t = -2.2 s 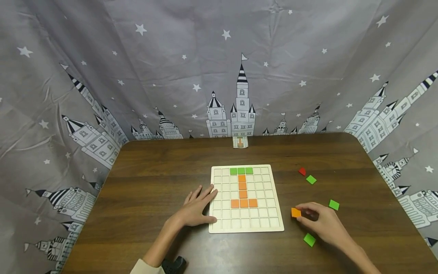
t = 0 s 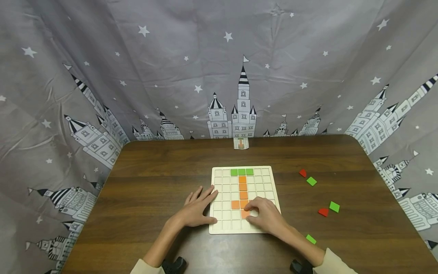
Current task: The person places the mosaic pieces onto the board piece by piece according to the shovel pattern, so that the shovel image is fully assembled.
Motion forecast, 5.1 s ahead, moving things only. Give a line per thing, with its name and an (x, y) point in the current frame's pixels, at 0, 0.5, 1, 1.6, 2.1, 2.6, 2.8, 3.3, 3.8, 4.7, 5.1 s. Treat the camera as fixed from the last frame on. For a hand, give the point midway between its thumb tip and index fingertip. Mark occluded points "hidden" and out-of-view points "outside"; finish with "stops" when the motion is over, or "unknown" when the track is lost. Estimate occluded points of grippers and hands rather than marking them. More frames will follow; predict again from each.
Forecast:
green square tile: (311, 181) (311, 181) (311, 181) (311, 181) (311, 181) (311, 181) (311, 181) (306, 182) (285, 193) (257, 215) (256, 215)
right hand: (238, 214) (239, 213) (238, 213) (253, 205) (289, 185) (302, 180) (302, 181) (297, 182) (275, 193) (247, 215) (246, 215)

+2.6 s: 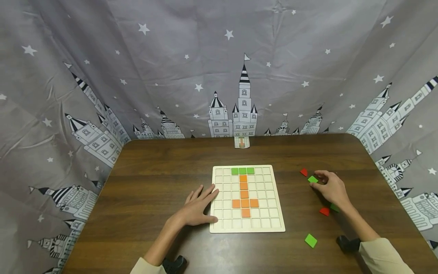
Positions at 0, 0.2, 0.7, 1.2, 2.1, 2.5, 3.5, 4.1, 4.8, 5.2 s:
green square tile: (313, 180) (313, 180) (307, 181) (286, 192) (258, 215) stops
right hand: (303, 179) (303, 180) (298, 181) (276, 192) (248, 214) (247, 214) (246, 213) (257, 208) (314, 200) (328, 204)

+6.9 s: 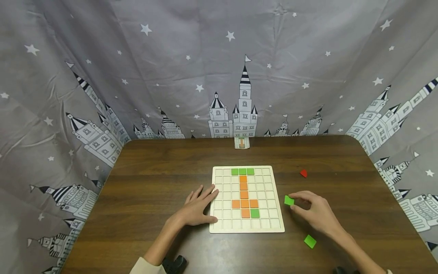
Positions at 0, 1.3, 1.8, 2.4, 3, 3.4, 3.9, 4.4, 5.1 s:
green square tile: (289, 201) (240, 215) (238, 215) stops
right hand: (282, 201) (232, 215) (231, 214) (231, 214) (230, 216) (229, 214) (229, 213) (229, 213) (240, 204)

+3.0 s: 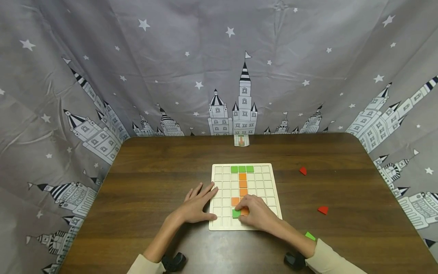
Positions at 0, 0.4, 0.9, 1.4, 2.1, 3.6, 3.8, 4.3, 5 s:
green square tile: (310, 236) (310, 236) (310, 236) (310, 236) (310, 236) (310, 236) (310, 236) (311, 236) (302, 228)
right hand: (230, 213) (229, 211) (228, 211) (228, 210) (239, 201) (297, 225) (296, 231) (298, 233) (290, 227)

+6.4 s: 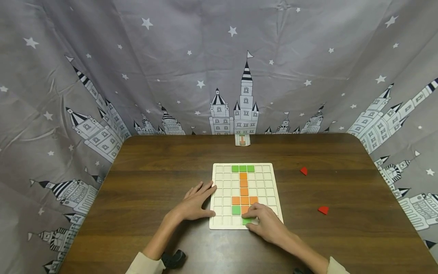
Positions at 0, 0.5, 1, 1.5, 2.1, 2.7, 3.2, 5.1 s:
red quarter-circle tile: (304, 171) (304, 171) (304, 171) (304, 171) (304, 171) (304, 170) (304, 171) (260, 217)
right hand: (236, 220) (236, 220) (238, 219) (264, 194) (295, 170) (295, 170) (295, 170) (250, 219)

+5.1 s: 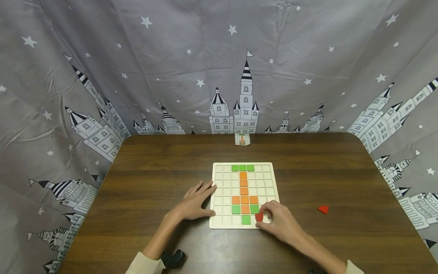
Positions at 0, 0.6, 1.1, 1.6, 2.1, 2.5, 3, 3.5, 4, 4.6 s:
right hand: (250, 219) (248, 220) (247, 218) (247, 218) (246, 218) (247, 219) (245, 220) (245, 220) (250, 218) (304, 208)

